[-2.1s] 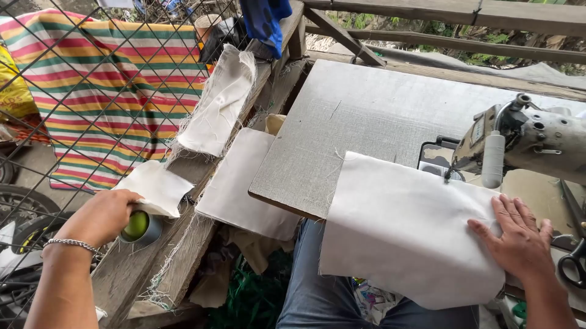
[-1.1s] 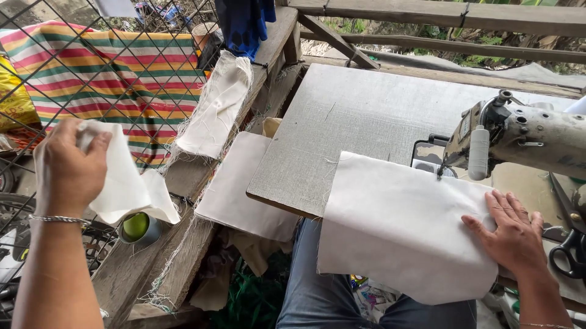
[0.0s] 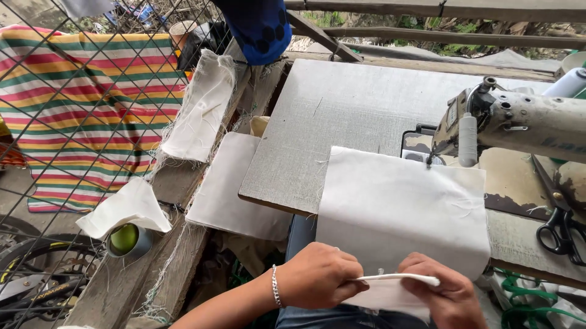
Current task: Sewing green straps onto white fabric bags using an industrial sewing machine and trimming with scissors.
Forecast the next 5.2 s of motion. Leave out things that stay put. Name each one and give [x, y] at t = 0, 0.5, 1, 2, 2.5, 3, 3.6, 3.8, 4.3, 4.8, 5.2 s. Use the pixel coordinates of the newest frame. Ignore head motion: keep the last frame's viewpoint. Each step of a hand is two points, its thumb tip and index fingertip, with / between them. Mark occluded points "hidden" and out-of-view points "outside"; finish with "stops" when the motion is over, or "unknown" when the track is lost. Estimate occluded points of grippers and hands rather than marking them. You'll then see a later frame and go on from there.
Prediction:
small white fabric pocket piece: [392, 292] [360, 312] [362, 280] [408, 201] [407, 203] [407, 200] [410, 200] [407, 199] [404, 197] [406, 200] [401, 194]
left hand: [365, 287]/[345, 285] [372, 266]/[388, 252] [353, 250]/[353, 256] [422, 167]/[411, 167] [408, 169]/[415, 169] [405, 171]/[409, 172] [418, 177]/[420, 170] [423, 180]/[425, 167] [419, 177]/[421, 158] [419, 184]/[419, 163] [389, 161]/[401, 152]
right hand: [405, 283]/[403, 286] [366, 323]/[356, 319] [401, 317]/[390, 306] [494, 207]/[496, 182] [445, 207]/[444, 181] [461, 208]/[469, 188] [463, 207]/[475, 182] [464, 206]/[472, 185] [462, 206]/[469, 184] [467, 213]/[472, 187] [462, 212]/[467, 187]

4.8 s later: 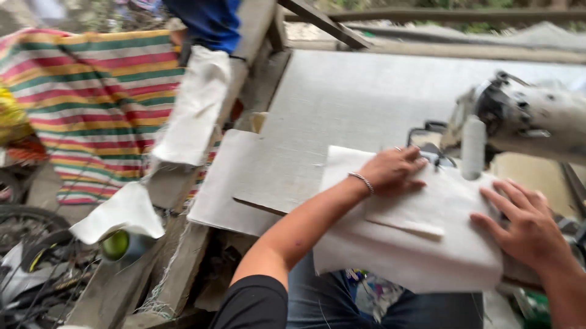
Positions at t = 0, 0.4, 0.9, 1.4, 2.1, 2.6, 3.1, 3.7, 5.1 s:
large white fabric bag panel: [410, 219] [407, 220] [393, 222] [393, 220] [391, 219] [392, 220] [391, 223] [399, 219] [412, 218]
small white fabric pocket piece: [410, 203] [406, 195] [406, 194] [405, 192] [406, 191] [406, 192] [408, 193] [410, 199] [410, 199]
left hand: [424, 186]/[426, 162] [393, 160]/[407, 150] [388, 154]/[401, 145] [380, 153]/[388, 139] [384, 175]/[383, 157] [389, 189]/[385, 156] [390, 191]/[385, 156] [320, 115]/[322, 102] [276, 308]/[277, 303]
right hand: [477, 220]/[485, 191] [472, 218]/[481, 190] [426, 228]/[424, 217] [427, 228]/[423, 218] [426, 231]/[423, 220] [420, 271]/[425, 220] [463, 239]/[479, 206] [465, 242]/[484, 205] unknown

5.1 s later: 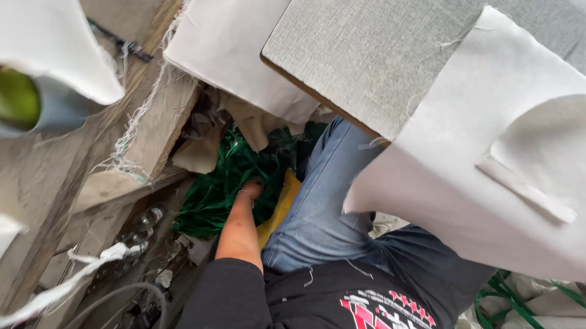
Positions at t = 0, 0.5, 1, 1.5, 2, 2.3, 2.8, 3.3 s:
long green strap: hidden [256, 197] outside [410, 308] outside [525, 283] [431, 269] outside
left hand: [263, 188]/[263, 182] [261, 186]/[263, 186] outside outside outside [394, 212]/[344, 202] [357, 79]/[305, 71] outside

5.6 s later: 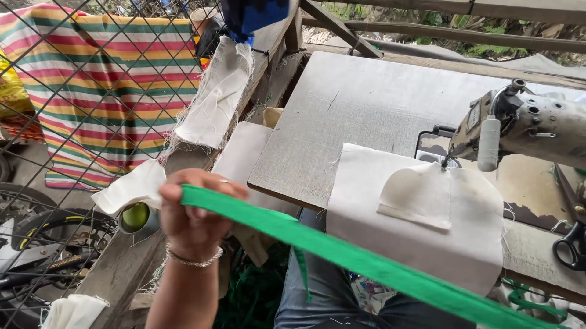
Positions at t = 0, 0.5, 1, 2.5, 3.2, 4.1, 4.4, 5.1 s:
large white fabric bag panel: [417, 219] [417, 219] [417, 219] [417, 219] [417, 219] [419, 217] [420, 213] [427, 201]
long green strap: [366, 262] [394, 276] [413, 286] [401, 270] [390, 279] [458, 236] [458, 236] [451, 236]
small tuft of green thread: hidden hidden hidden [363, 181] [322, 175] stops
left hand: [163, 189]/[193, 217] outside [380, 291]/[399, 288] [367, 182]/[367, 189] [382, 235]/[388, 238] [446, 209]/[442, 173] [447, 208]/[446, 173] [446, 211]/[449, 182]

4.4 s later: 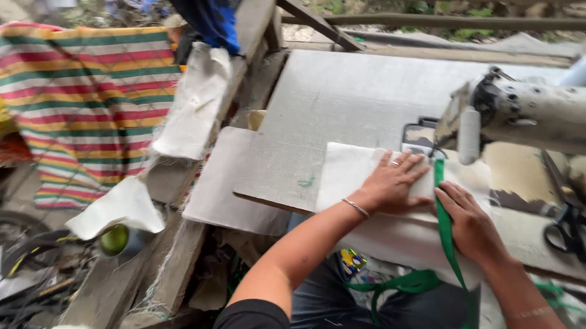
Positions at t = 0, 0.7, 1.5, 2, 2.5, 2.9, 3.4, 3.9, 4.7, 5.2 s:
large white fabric bag panel: [405, 210] [409, 198] [403, 195] [403, 189] [401, 190] [411, 190] [413, 187] [408, 180] [420, 173] [426, 163]
small white fabric pocket piece: [407, 190] [406, 186] [404, 179] [401, 175] [400, 174] [405, 175] [407, 173] [407, 152] [416, 133] [418, 130]
long green strap: [446, 228] [439, 229] [437, 228] [435, 225] [433, 224] [431, 228] [433, 223] [431, 205] [434, 214] [435, 218]
left hand: [432, 201]/[430, 166] [433, 204]/[434, 174] [431, 197]/[434, 169] [424, 198]/[431, 182] [424, 195]/[430, 179] [413, 236]/[421, 221] [407, 235]/[425, 224] [407, 214]/[424, 205] [404, 241]/[425, 227] [402, 245]/[426, 234]
right hand: [439, 210]/[437, 190] [441, 206]/[430, 191] [435, 202]/[430, 186] [432, 200]/[428, 185] [426, 199]/[427, 181] [411, 260]/[424, 238] [414, 259]/[424, 237] [418, 230]/[424, 214] [418, 254]/[426, 235] [421, 258]/[428, 238]

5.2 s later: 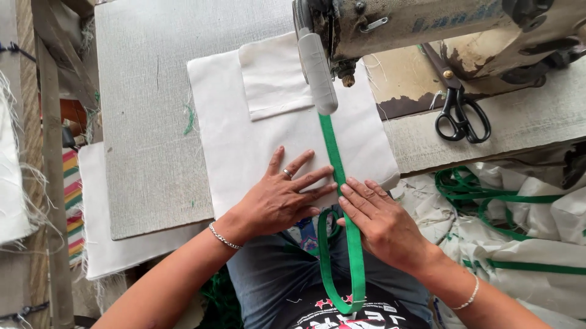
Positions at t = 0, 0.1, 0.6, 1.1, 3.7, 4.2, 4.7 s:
large white fabric bag panel: [291, 126] [294, 116] [279, 60] [272, 51] [370, 154] [372, 152] [378, 162]
small white fabric pocket piece: [275, 79] [273, 70] [261, 13] [254, 3] [381, 197] stops
long green strap: [337, 169] [337, 161] [332, 159] [334, 160] [329, 163] stops
left hand: [317, 212]/[336, 187] [318, 203]/[336, 176] [308, 140]/[305, 126] [296, 64]/[303, 55] [331, 154]/[319, 116] [328, 151]/[319, 112] [330, 178]/[326, 145]
right hand: [337, 221]/[336, 198] [337, 210]/[334, 188] [334, 141]/[324, 127] [331, 222]/[335, 211] unknown

